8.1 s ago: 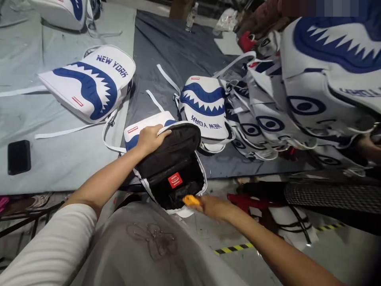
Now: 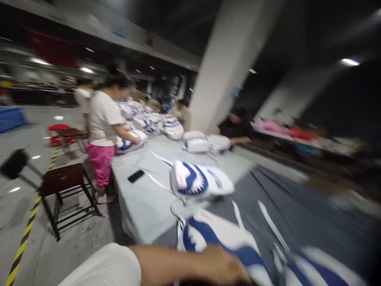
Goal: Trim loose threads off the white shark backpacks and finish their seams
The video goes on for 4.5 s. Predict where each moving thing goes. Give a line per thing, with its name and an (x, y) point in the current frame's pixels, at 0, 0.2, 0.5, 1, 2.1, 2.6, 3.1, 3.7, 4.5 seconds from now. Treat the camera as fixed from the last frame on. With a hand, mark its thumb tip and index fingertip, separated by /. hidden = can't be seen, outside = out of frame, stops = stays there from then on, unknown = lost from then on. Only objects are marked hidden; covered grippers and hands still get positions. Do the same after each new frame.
white shark backpack: (221, 250) (214, 254) (214, 253) (223, 253) (232, 257) (221, 246) (212, 244) (219, 249) (216, 249)
left hand: (215, 219)/(213, 209) (222, 219)/(216, 217) (223, 213)/(216, 219) (242, 240)/(232, 243) (234, 226)/(222, 228) (236, 231)/(226, 234) (224, 221)/(219, 225) stops

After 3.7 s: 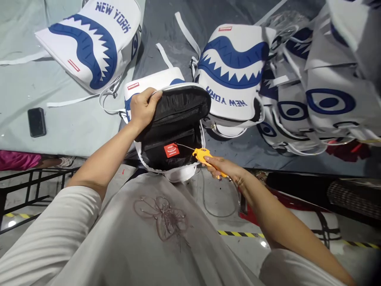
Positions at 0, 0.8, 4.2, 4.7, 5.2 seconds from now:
white shark backpack: (167, 123) (165, 125) (256, 45) stops
white shark backpack: (94, 44) (94, 44) (122, 91) (145, 128) (146, 129)
yellow thread-trimming tool: (202, 156) (190, 138) (204, 125) (190, 119) (150, 127)
left hand: (160, 90)/(158, 100) (160, 94)/(157, 104) (113, 96)/(119, 98) (123, 140)/(106, 127) (106, 134)/(120, 140)
right hand: (201, 159)/(204, 167) (186, 142)/(191, 148) (201, 123)/(194, 127) (188, 119)/(185, 121) (143, 117)/(152, 119)

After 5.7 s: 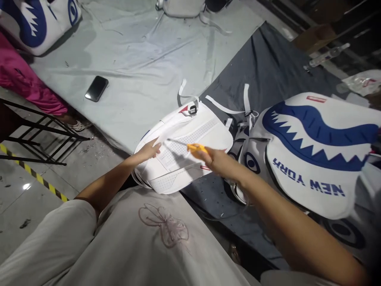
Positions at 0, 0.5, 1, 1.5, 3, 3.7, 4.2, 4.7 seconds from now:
white shark backpack: (182, 149) (182, 149) (189, 149) (190, 150) (195, 149) (190, 153) (209, 157) (179, 149)
yellow thread-trimming tool: (198, 150) (239, 175) (267, 174) (207, 221) (182, 223) (165, 215) (186, 229) (187, 198)
left hand: (162, 145)/(161, 144) (188, 190)/(190, 172) (195, 177)/(197, 164) (152, 148)/(153, 149) (166, 144)/(176, 154) (162, 189)/(180, 180) (195, 157)/(215, 133) (141, 190)/(151, 177)
right hand: (198, 150)/(197, 154) (241, 173)/(243, 179) (259, 176)/(258, 179) (209, 222)/(205, 219) (178, 227)/(176, 224) (162, 218)/(159, 215) (184, 235)/(181, 220) (186, 201)/(182, 194)

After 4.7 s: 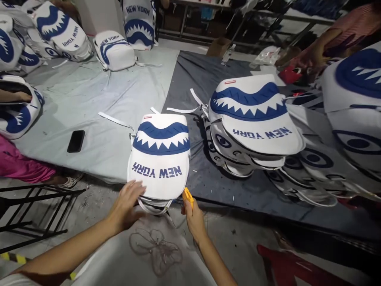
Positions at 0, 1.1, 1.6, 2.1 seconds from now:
white shark backpack: (160, 159) (181, 160) (170, 158) (167, 157)
yellow thread-trimming tool: (188, 197) hidden (188, 180) hidden
left hand: (143, 211)/(148, 194) (193, 165)/(188, 168) (187, 146)/(178, 151) (177, 139)/(170, 148)

